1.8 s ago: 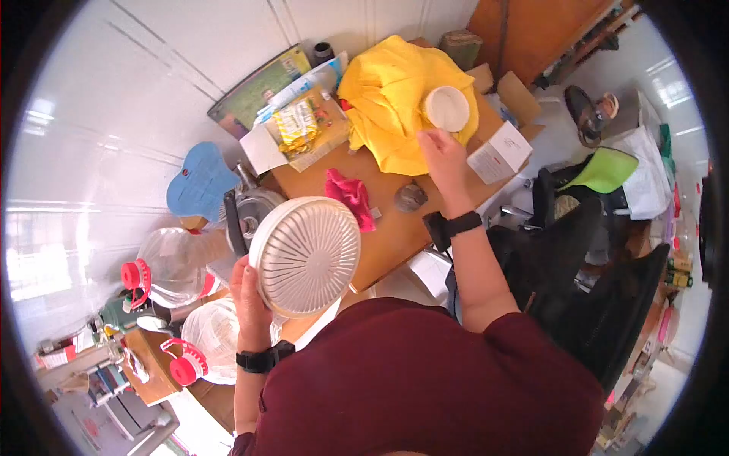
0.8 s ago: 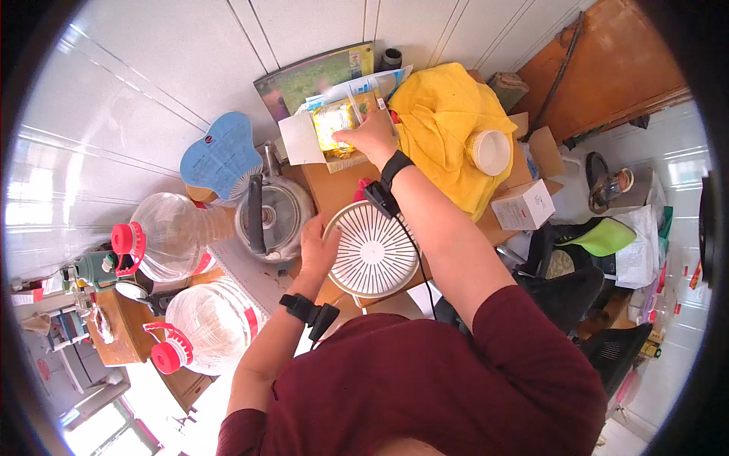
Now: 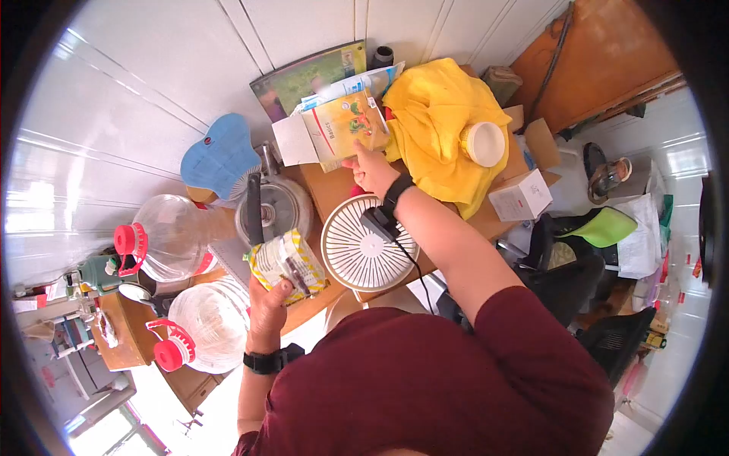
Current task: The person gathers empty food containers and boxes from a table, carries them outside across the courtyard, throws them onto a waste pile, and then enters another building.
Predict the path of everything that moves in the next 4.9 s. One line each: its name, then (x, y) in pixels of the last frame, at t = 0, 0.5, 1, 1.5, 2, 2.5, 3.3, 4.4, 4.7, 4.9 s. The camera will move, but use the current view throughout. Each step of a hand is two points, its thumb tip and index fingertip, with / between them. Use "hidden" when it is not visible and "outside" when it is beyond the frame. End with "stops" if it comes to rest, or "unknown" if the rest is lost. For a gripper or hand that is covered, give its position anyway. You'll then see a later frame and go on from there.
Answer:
yellow and white snack packet: (287, 267) (268, 265) (313, 168) (326, 168) (336, 168) stops
yellow cardboard box with white flap: (344, 129) (347, 130) (481, 97) (329, 189) (298, 198) (325, 209) (312, 207) (251, 237) (247, 235) (245, 239)
yellow and white paper bowl: (484, 144) (484, 144) (484, 144) (484, 144) (486, 140) (362, 163) (294, 183) (212, 234) (204, 231) (200, 232)
clear plastic straw: hidden hidden hidden hidden hidden hidden hidden hidden (566, 182) (553, 174)
left hand: (285, 282)/(281, 248) (262, 277)/(262, 248) (310, 165)/(309, 160) (315, 197)/(313, 145) (280, 209)/(281, 186) (308, 181)/(316, 167) (269, 210)/(292, 194) (206, 266)/(239, 247) (204, 270)/(233, 250) (192, 281)/(218, 258)
right hand: (356, 141)/(352, 150) (372, 150)/(369, 152) (486, 137)/(487, 144) (404, 188)/(411, 200) (474, 155)/(479, 152) (400, 204)/(392, 197) (575, 186)/(578, 188) (488, 175)/(480, 175) (536, 181)/(544, 189) (527, 180)/(554, 186)

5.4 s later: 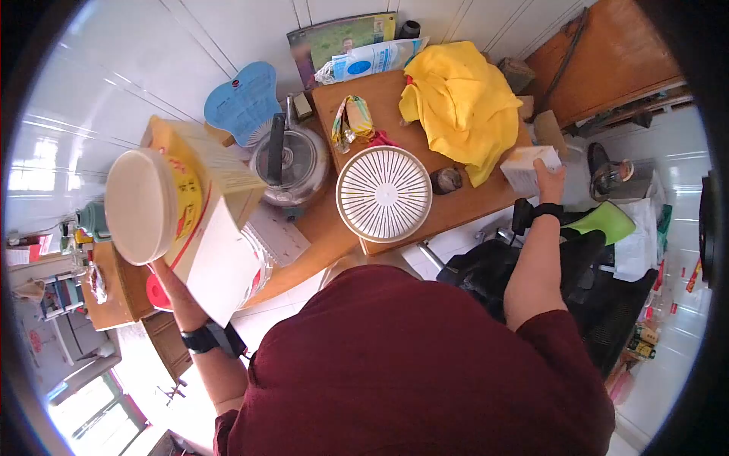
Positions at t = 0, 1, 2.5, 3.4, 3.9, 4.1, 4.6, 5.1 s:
yellow cardboard box with white flap: (211, 205) hidden outside outside outside outside (113, 447) (101, 432)
yellow and white paper bowl: (150, 206) hidden outside outside outside outside (110, 452) (98, 436)
white box with mug picture: (527, 169) (164, 247) (119, 425) outside outside (111, 451) (95, 432) (88, 420)
clear plastic straw: hidden hidden hidden hidden (109, 453) (101, 445) (87, 429) (83, 421)
right hand: (534, 161)/(561, 165) (294, 190)/(256, 160) (107, 414)/(112, 413) (117, 452)/(111, 451) (113, 455)/(109, 451) (105, 449)/(102, 443) (92, 432)/(88, 427) (85, 421)/(82, 416)

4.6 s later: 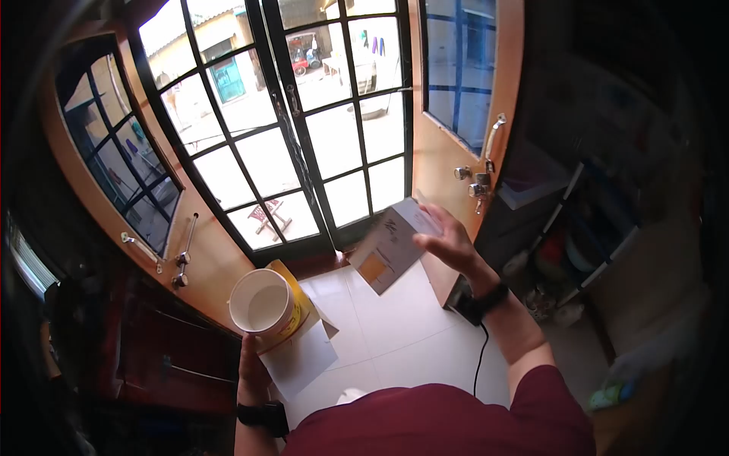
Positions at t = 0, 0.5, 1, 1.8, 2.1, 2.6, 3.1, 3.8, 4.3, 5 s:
yellow cardboard box with white flap: (300, 328) (304, 200) (333, 152) (340, 124) (327, 113) (298, 108) (288, 98) (281, 89) (281, 84) (276, 79)
yellow and white paper bowl: (264, 303) (285, 183) (324, 141) (334, 116) (320, 107) (291, 103) (281, 94) (274, 86) (276, 83) (272, 78)
white box with mug picture: (392, 245) (323, 138) (318, 118) (340, 98) (340, 89) (328, 93) (333, 69) hidden hidden (287, 55)
clear plastic straw: (421, 198) (346, 128) (319, 106) (345, 84) (355, 81) hidden hidden hidden hidden hidden
green-framed glass door: (351, 120) (351, 120) (362, 121) (396, 111) (407, 110) (425, 104) (425, 104) hidden hidden hidden
left hand: (247, 335)/(275, 320) (273, 194)/(288, 196) (312, 140)/(315, 146) (323, 118)/(325, 124) (314, 108)/(318, 114) (287, 105)/(292, 109) (278, 94)/(283, 97) (274, 86)/(277, 89) (275, 82)/(277, 85) (271, 77)/(274, 79)
right hand: (419, 240)/(421, 208) (328, 126)/(337, 120) (324, 114)/(326, 110) (343, 92)/(349, 89) (348, 84)/(352, 86) (335, 87)/(337, 89) (331, 70)/(328, 71) (302, 56)/(301, 54) (298, 53)/(296, 52) (288, 55)/(286, 53)

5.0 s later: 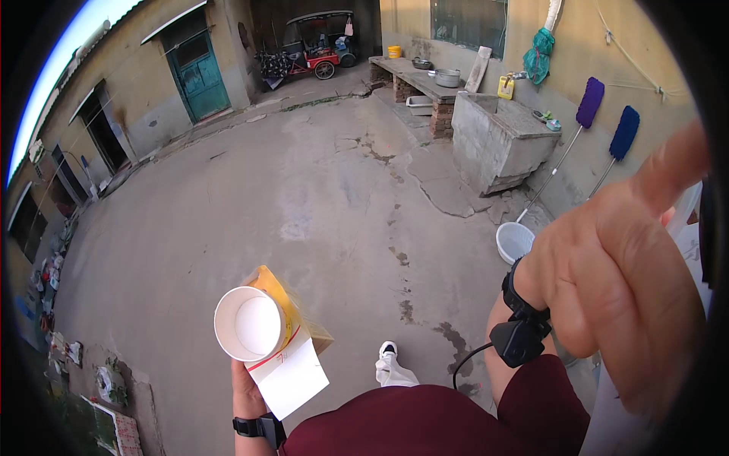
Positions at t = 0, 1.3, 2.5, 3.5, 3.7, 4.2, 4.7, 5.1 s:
yellow cardboard box with white flap: (292, 344) (288, 97) (303, 67) (314, 52) (317, 52) (325, 44) (336, 40) (345, 40)
yellow and white paper bowl: (252, 325) (278, 92) (297, 64) (311, 51) (314, 50) (323, 42) (334, 38) (344, 38)
white box with mug picture: (689, 256) (322, 26) (323, 31) (328, 28) (330, 28) (342, 28) (352, 28) (360, 35)
left hand: (242, 337)/(269, 329) (275, 93)/(282, 97) (295, 63)/(299, 66) (309, 50)/(312, 52) (312, 50)/(314, 51) (321, 42)/(323, 44) (332, 37)/(334, 39) (342, 38)/(344, 39)

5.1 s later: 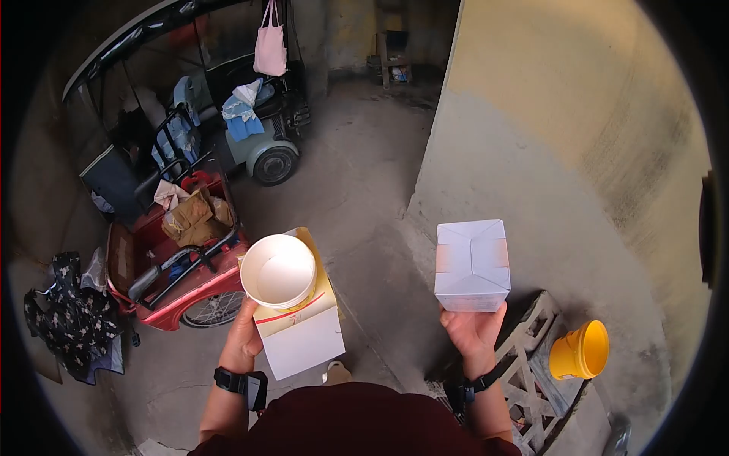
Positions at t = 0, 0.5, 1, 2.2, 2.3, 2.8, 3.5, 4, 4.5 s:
yellow cardboard box with white flap: (301, 310) (344, 136) (333, 89) (321, 48) (315, 47) (300, 41) (284, 40) (275, 37) (266, 38)
yellow and white paper bowl: (278, 272) (330, 112) (321, 74) (315, 44) (307, 42) (294, 34) (278, 34) (270, 30) (263, 33)
white box with mug picture: (472, 266) (413, 135) (364, 86) (337, 51) (330, 50) (311, 48) (291, 51) (283, 49) (276, 45)
left hand: (256, 286)/(275, 279) (318, 118)/(328, 126) (313, 78)/(322, 86) (311, 44)/(312, 49) (306, 44)/(307, 48) (293, 38)/(295, 41) (276, 38)/(278, 40) (268, 34)/(270, 36) (260, 36)/(263, 38)
right hand: (503, 291)/(473, 274) (446, 127)/(424, 127) (385, 79)/(372, 82) (342, 43)/(340, 47) (337, 43)/(335, 46) (318, 41)/(317, 44) (294, 44)/(296, 48) (285, 42)/(287, 47) (278, 41)/(277, 45)

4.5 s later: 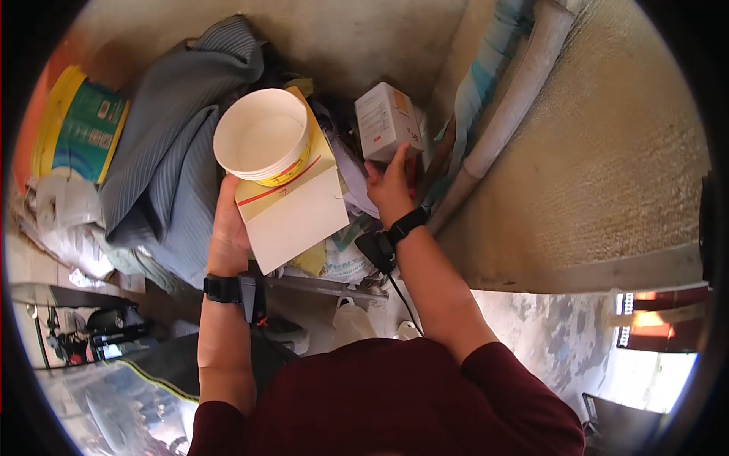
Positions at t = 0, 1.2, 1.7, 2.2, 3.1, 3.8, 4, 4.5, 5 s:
yellow cardboard box with white flap: (290, 192) (377, 121) hidden hidden hidden hidden hidden hidden hidden
yellow and white paper bowl: (263, 137) (416, 115) hidden hidden hidden hidden hidden hidden hidden
white box with mug picture: (388, 123) (415, 146) hidden hidden hidden hidden hidden hidden hidden
clear plastic straw: hidden hidden (558, 419) outside hidden hidden hidden hidden hidden
left hand: (241, 165)/(276, 155) (380, 134)/(364, 104) (364, 227)/(358, 218) (551, 429)/(550, 428) (553, 380)/(548, 374) outside outside outside outside
right hand: (395, 149)/(391, 151) (469, 397)/(460, 399) (547, 423)/(548, 418) outside outside outside outside outside outside

